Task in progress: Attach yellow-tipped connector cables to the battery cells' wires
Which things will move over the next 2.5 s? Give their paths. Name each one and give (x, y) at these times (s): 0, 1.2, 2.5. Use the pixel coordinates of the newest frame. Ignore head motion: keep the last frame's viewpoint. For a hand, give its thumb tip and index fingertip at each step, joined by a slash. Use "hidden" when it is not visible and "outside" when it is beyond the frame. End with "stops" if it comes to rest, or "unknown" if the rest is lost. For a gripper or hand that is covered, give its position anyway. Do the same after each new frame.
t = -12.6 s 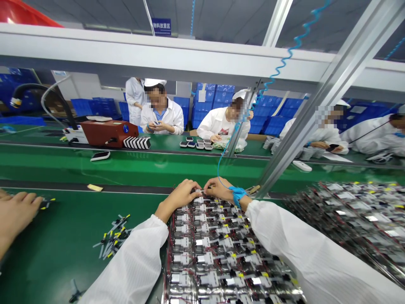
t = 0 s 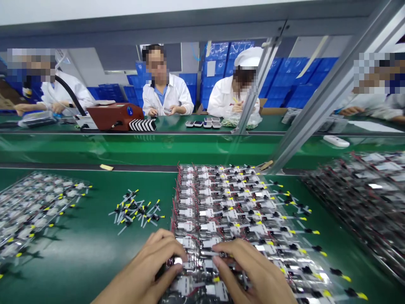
left hand: (179, 261)/(188, 265) (179, 265)/(185, 274) (189, 267)/(195, 257)
right hand: (220, 256)/(214, 255) (213, 249)/(201, 250) (202, 257)/(193, 264)

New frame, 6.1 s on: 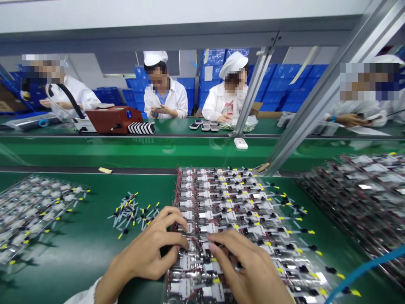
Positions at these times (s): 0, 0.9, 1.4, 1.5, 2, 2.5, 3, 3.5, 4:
yellow-tipped black connector cable: (214, 245) (205, 250) (208, 250) (209, 252) (208, 248) (206, 246) (205, 245) (204, 245) (202, 246)
left hand: (175, 241)/(189, 249) (181, 252)/(189, 243) (182, 249)/(189, 244) (183, 250)/(190, 243) (183, 251)/(191, 243) (184, 249)/(191, 240) (186, 248)/(192, 239) (188, 250)/(193, 238) (188, 251)/(190, 237)
right hand: (214, 243)/(205, 243) (197, 244)/(189, 246) stops

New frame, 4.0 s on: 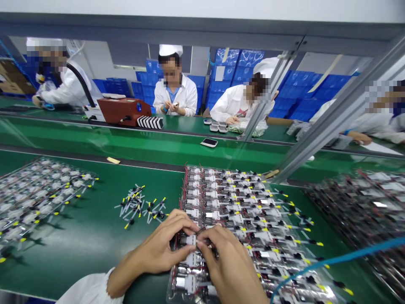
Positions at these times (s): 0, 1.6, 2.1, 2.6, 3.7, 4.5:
yellow-tipped black connector cable: hidden (142, 207) (211, 257) (219, 249) (213, 215) (212, 216)
left hand: (195, 247)/(198, 233) (141, 208)/(141, 204) (204, 262)/(208, 245) (216, 230)/(209, 224) (193, 228)/(196, 225) (195, 227)/(200, 220)

